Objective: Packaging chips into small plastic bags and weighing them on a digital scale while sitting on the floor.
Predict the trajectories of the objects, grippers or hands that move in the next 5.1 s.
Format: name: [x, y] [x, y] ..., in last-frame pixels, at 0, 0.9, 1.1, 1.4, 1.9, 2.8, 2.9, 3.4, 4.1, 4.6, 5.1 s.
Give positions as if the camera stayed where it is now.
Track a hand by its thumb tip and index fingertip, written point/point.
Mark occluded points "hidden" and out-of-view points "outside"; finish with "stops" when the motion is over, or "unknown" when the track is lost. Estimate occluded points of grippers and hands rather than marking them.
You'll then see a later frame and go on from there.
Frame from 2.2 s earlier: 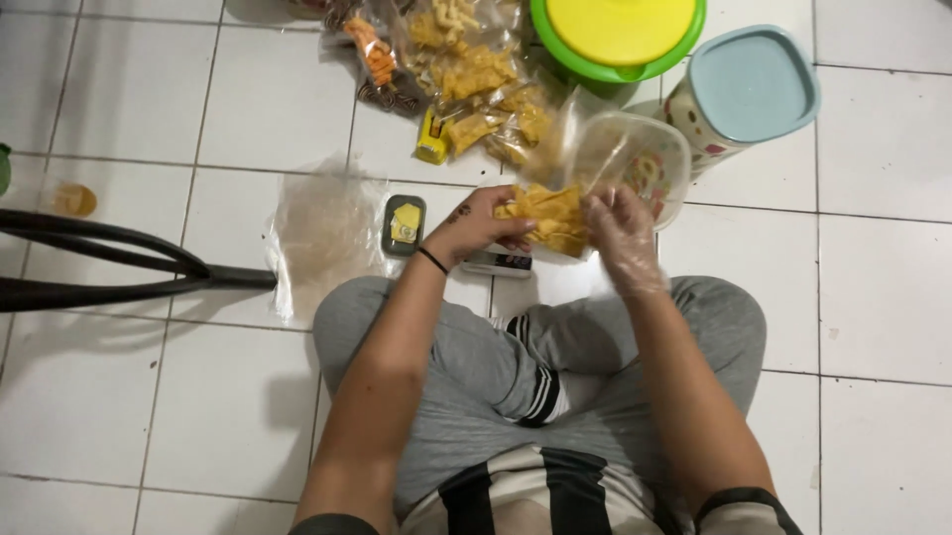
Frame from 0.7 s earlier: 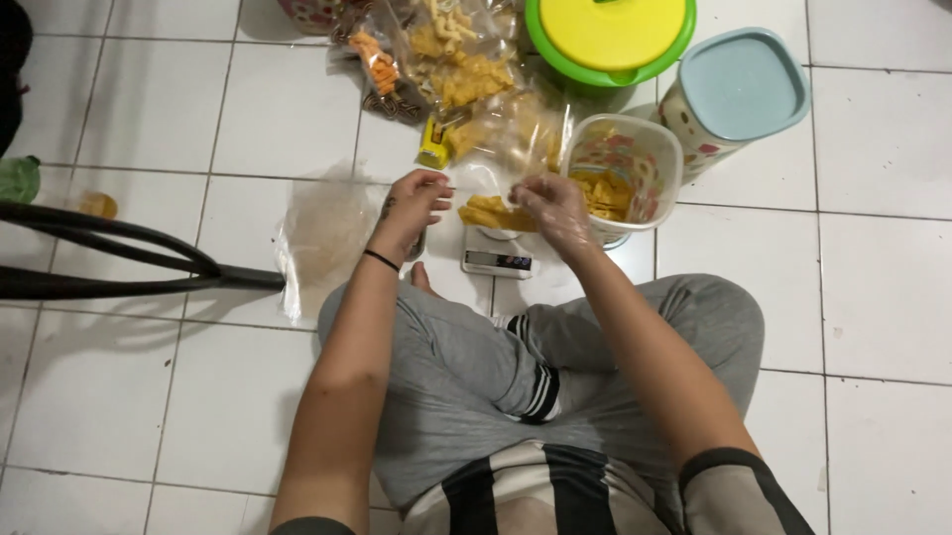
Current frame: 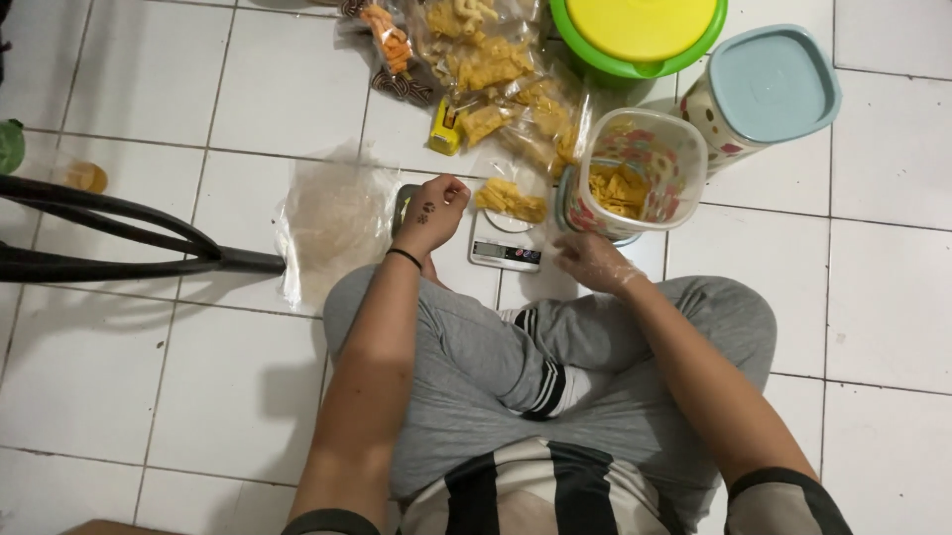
clear plastic bag of yellow chips: [510, 196] [510, 196] [502, 197] [503, 208] [614, 214] [646, 203] [648, 201] [642, 203] [630, 214] [532, 219] [512, 205]
left hand: [463, 194]/[464, 194] [470, 204]/[468, 205] [469, 206]/[469, 207] [492, 205]/[465, 183] [594, 209]/[585, 188] [631, 200]/[628, 183] [631, 198]/[632, 179] [634, 181]/[622, 185] [608, 192]/[609, 184] [476, 192]/[475, 177] [453, 186]/[453, 185]
right hand: [563, 260]/[557, 246] [521, 231]/[548, 200] [516, 196]/[543, 184] [534, 211]/[528, 206] [630, 222]/[631, 200] [668, 204]/[669, 195] [670, 206]/[673, 195] [667, 206]/[663, 199] [679, 196]/[670, 188] [554, 197]/[554, 186] [534, 225]/[553, 204]

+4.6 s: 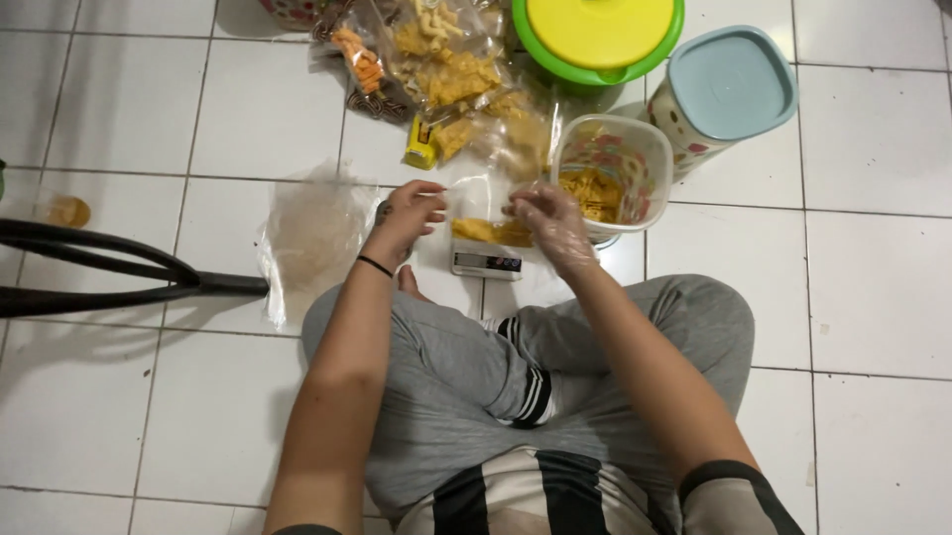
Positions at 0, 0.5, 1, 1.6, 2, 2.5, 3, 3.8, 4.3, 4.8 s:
clear plastic bag of yellow chips: [494, 226] [478, 213] [478, 213] [478, 213] [464, 197] [388, 168] [306, 167] [300, 149] [304, 149] [341, 156]
left hand: [441, 203]/[440, 188] [418, 198]/[419, 197] [435, 203]/[432, 204] [437, 204]/[435, 205] [432, 196]/[428, 209] [361, 153]/[384, 167] [263, 157]/[302, 171] [261, 140]/[300, 152] [266, 141]/[304, 154] [303, 137]/[340, 159]
right hand: [513, 202]/[512, 192] [503, 231]/[521, 209] [529, 265]/[533, 248] [490, 228]/[525, 192] [483, 184]/[485, 181] [403, 206]/[415, 199] [437, 167]/[440, 169] [395, 220]/[406, 220] [386, 197]/[385, 204] [476, 107]/[493, 102]

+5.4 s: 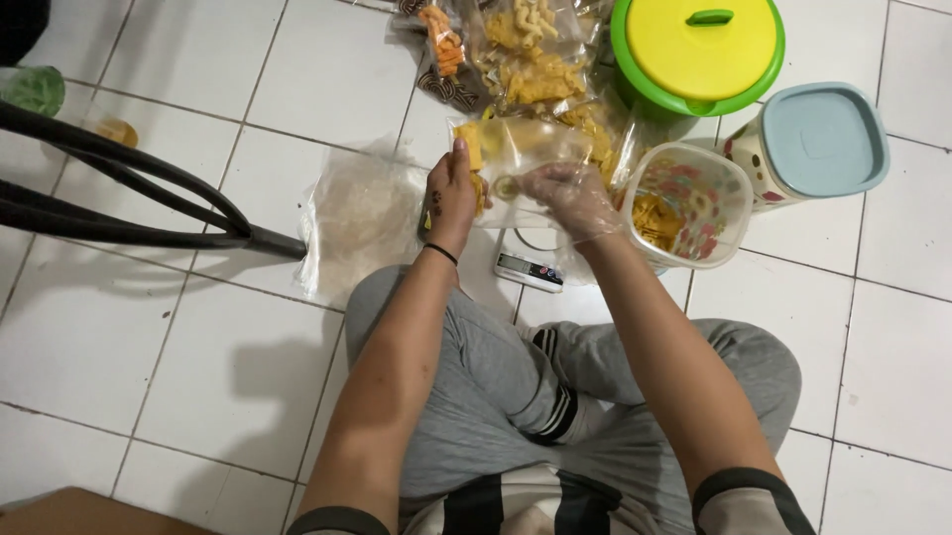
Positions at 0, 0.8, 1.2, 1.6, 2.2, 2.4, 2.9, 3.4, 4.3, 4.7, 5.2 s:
clear plastic bag of yellow chips: [483, 163] [496, 162] [498, 168] [501, 170] [505, 178] [505, 177] [508, 182] [503, 183] [507, 187] [493, 185] [478, 181]
left hand: [460, 140]/[477, 175] [527, 166]/[498, 157] [506, 162]/[498, 158] [505, 165]/[499, 153] [516, 171]/[502, 164] [519, 170]/[506, 171] [491, 152]/[507, 167] [478, 150]/[494, 178] [504, 154]/[507, 184] [466, 146]/[481, 183] [438, 139]/[467, 172]
right hand: [520, 183]/[519, 181] [534, 176]/[541, 178] [517, 216]/[525, 182] [537, 185]/[539, 175] [541, 182]/[546, 167] [526, 181]/[540, 160] [521, 199]/[519, 197] [508, 190]/[522, 171] [505, 201]/[510, 208] [543, 201]/[533, 184] [554, 216]/[555, 216]

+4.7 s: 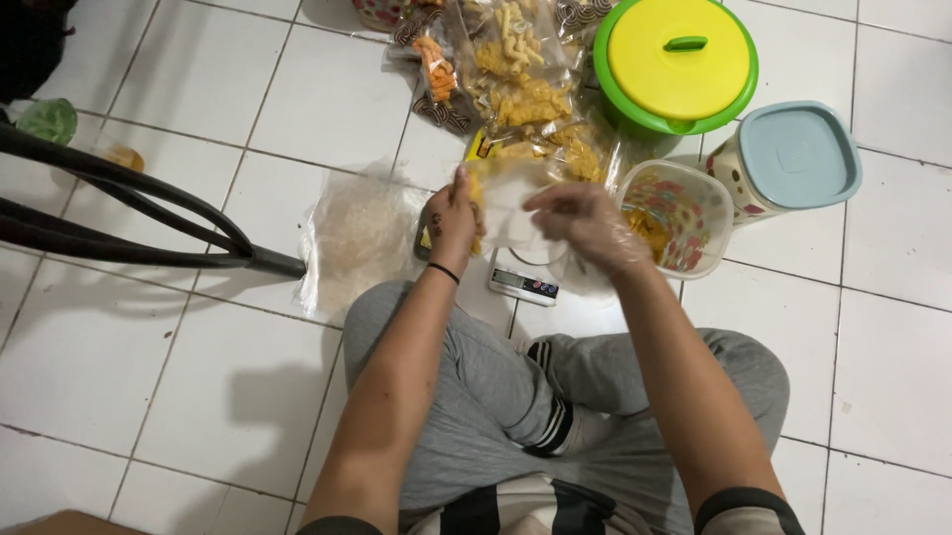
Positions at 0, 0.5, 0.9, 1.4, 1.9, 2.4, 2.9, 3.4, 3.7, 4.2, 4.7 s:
clear plastic bag of yellow chips: [488, 207] [474, 203] [476, 210] [568, 275] [562, 290] [571, 293] [562, 292] [559, 282] [564, 279] [562, 278] [569, 283]
small yellow paper label: hidden hidden hidden [570, 271] [562, 284] [569, 299] [563, 297] hidden hidden hidden hidden
left hand: [460, 171]/[476, 205] [434, 165]/[462, 195] [439, 173]/[461, 198] [566, 243]/[563, 249] [551, 236]/[548, 256] [553, 233]/[557, 233] [545, 231]/[546, 223] [547, 245]/[554, 246] [546, 246]/[554, 244] [545, 245]/[554, 244] [541, 240]/[558, 230]
right hand: [534, 220]/[524, 204] [545, 234]/[546, 234] [509, 223]/[515, 200] [625, 230]/[610, 215] [605, 257]/[599, 254] [604, 263]/[599, 264] [592, 269]/[588, 269] [598, 266]/[596, 256] [606, 263]/[602, 254] stops

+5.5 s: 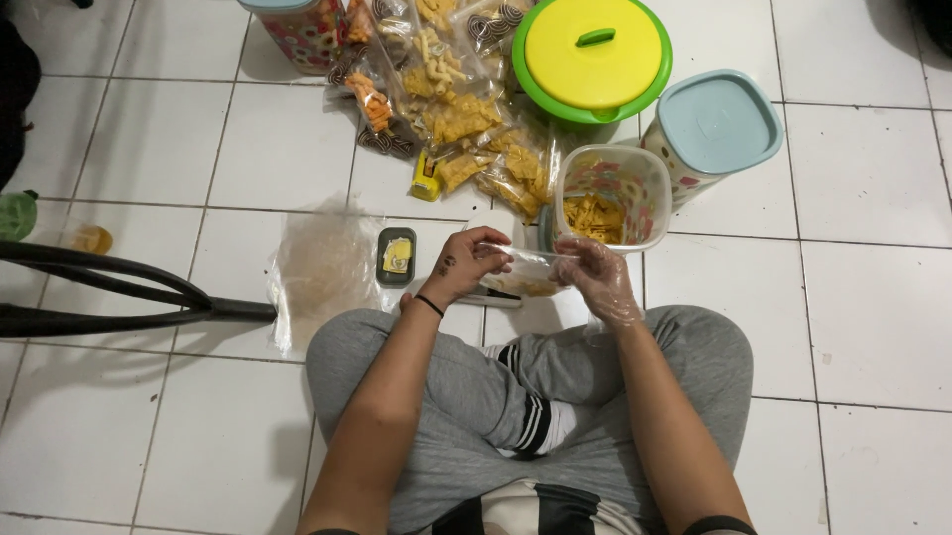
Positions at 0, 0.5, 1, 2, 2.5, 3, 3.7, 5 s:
clear plastic bag of yellow chips: [525, 276] [517, 288] [532, 290] [524, 284] [532, 275] [529, 281] [513, 285] [466, 278]
left hand: [506, 260]/[509, 244] [506, 263]/[511, 251] [506, 263]/[512, 251] [500, 254]/[504, 244] [489, 256]/[503, 248] [493, 259]/[498, 249] [484, 262]/[490, 241] [437, 238]/[440, 225]
right hand: [556, 267]/[558, 242] [548, 278]/[546, 271] [564, 262]/[563, 253] [563, 264]/[559, 251] [563, 268]/[559, 252] [561, 266]/[558, 254] [547, 270]/[546, 256] [495, 259]/[492, 255]

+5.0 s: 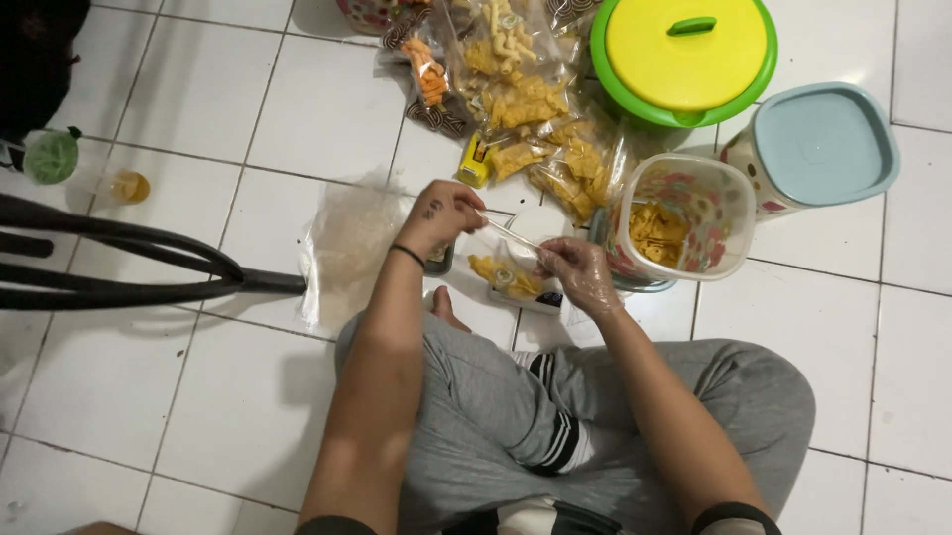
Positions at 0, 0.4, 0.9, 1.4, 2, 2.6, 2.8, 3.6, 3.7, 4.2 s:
clear plastic bag of yellow chips: [506, 270] [522, 250] [518, 253] [519, 253] [514, 260] [519, 258] [519, 253] [543, 256] stops
left hand: [481, 224]/[485, 210] [476, 169]/[465, 166] [471, 170]/[475, 170] [470, 173]/[472, 175] [458, 183]/[454, 179] [470, 169]/[458, 165] [471, 179]/[455, 170] [544, 248]/[547, 244] stops
right hand: [540, 254]/[537, 249] [545, 248]/[544, 243] [543, 252]/[539, 249] [542, 253]/[538, 250] [535, 258]/[530, 256] [538, 256]/[533, 254] [540, 255]/[536, 251] [561, 249]/[559, 243] [565, 250]/[563, 242] [569, 254]/[567, 246]

